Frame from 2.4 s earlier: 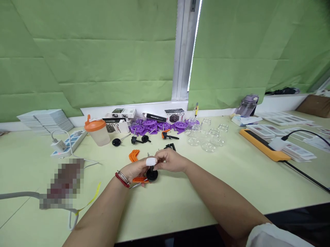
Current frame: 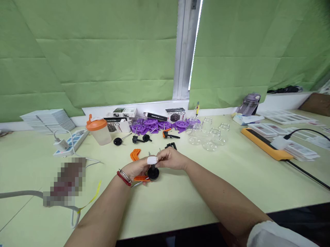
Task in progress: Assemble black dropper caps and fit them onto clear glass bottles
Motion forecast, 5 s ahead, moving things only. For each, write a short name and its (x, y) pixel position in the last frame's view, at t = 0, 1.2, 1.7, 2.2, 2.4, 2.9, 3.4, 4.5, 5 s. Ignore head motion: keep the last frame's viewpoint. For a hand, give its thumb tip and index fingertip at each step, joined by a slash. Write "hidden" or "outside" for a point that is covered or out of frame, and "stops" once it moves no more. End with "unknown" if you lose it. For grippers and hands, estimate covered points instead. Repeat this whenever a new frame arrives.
black pump cap with orange lever: (153, 172) (153, 172) (150, 164) (153, 160) (153, 159) (154, 157) (152, 153) (157, 171) (157, 170)
left hand: (159, 160)/(162, 160) (158, 159)/(162, 162) (153, 151)/(154, 154) (163, 167)/(154, 149) (162, 166)/(153, 148) (161, 168)/(155, 147) (161, 165)/(153, 144) (155, 152)/(163, 161) (149, 148)/(163, 164)
right hand: (156, 168)/(154, 165) (156, 167)/(155, 164) (158, 149)/(158, 164) (156, 153)/(152, 157) (156, 154)/(153, 157) (156, 154)/(151, 157) (157, 153)/(153, 156) (153, 165)/(154, 167) (154, 163)/(153, 166)

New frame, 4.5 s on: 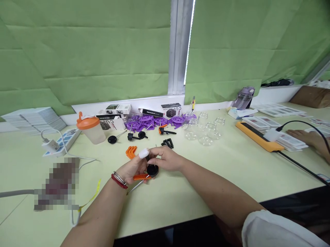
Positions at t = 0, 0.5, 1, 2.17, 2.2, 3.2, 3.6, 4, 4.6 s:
black pump cap with orange lever: (152, 168) (152, 168) (153, 168) (151, 162) (151, 161) (146, 161) (147, 163) (147, 167) (147, 168)
left hand: (150, 149)/(159, 158) (143, 145)/(158, 161) (145, 147)/(160, 162) (148, 150)/(153, 155) (148, 151)/(153, 155) (158, 181)/(150, 148) (162, 187)/(150, 147) (156, 188)/(148, 148) (148, 182)/(149, 150)
right hand: (148, 163)/(150, 164) (149, 161)/(149, 164) (150, 161)/(149, 164) (151, 159)/(144, 159) (151, 159)/(143, 159) (149, 167)/(146, 157) (151, 163)/(147, 165) (151, 165)/(149, 167) (152, 164)/(150, 168)

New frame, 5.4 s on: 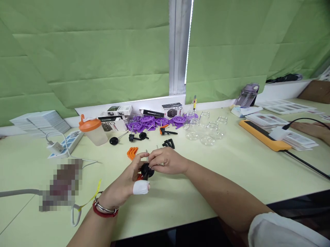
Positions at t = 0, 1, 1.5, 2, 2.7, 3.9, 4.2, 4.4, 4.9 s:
left hand: (150, 185)/(151, 156) (155, 187)/(149, 156) (144, 168)/(145, 158) (147, 164)/(151, 163) (154, 159)/(156, 163) (154, 159)/(155, 166) stops
right hand: (151, 168)/(151, 170) (152, 166)/(150, 165) (160, 155)/(157, 154) (158, 158)/(157, 159) (152, 163)/(153, 163) (151, 170)/(153, 167) (151, 174)/(154, 166) (152, 174)/(154, 168) (157, 177)/(157, 167)

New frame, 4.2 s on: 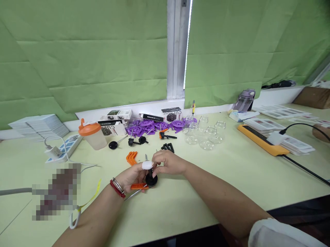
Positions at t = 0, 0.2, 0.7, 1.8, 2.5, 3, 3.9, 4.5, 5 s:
black pump cap with orange lever: (151, 178) (150, 179) (153, 179) (154, 179) (155, 180) (155, 179) (154, 154) (146, 164) (142, 162)
left hand: (154, 164)/(156, 170) (154, 163)/(157, 170) (153, 164)/(157, 171) (153, 162)/(157, 172) (152, 160)/(157, 171) (151, 159)/(158, 172) (156, 156)/(150, 144) (139, 150)/(140, 151) (142, 149)/(142, 154)
right hand: (150, 179)/(154, 171) (152, 179)/(154, 173) (157, 183)/(157, 172) (156, 180)/(156, 171) (153, 179)/(154, 173) (153, 179)/(154, 173) (157, 147)/(154, 162) (154, 163)/(152, 166) (153, 162)/(150, 162)

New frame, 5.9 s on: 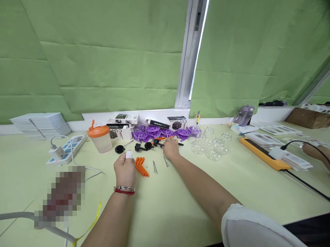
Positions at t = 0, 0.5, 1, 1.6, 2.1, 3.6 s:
black pump cap with metal tube: (148, 145) (148, 145) (140, 141) (143, 141) (124, 157) (149, 162)
orange plastic lever: (144, 170) (144, 170) (144, 170) (144, 170) (142, 169) (177, 157)
left hand: (134, 152)/(129, 162) (130, 153)/(130, 159) (132, 155)/(130, 155) (130, 150)/(128, 153) (128, 151)/(125, 152) (162, 165)/(157, 154)
right hand: (164, 146)/(164, 147) (159, 146)/(157, 145) (144, 146)/(138, 137) (146, 143)/(142, 143) (146, 171)/(146, 171) (183, 163)/(186, 167)

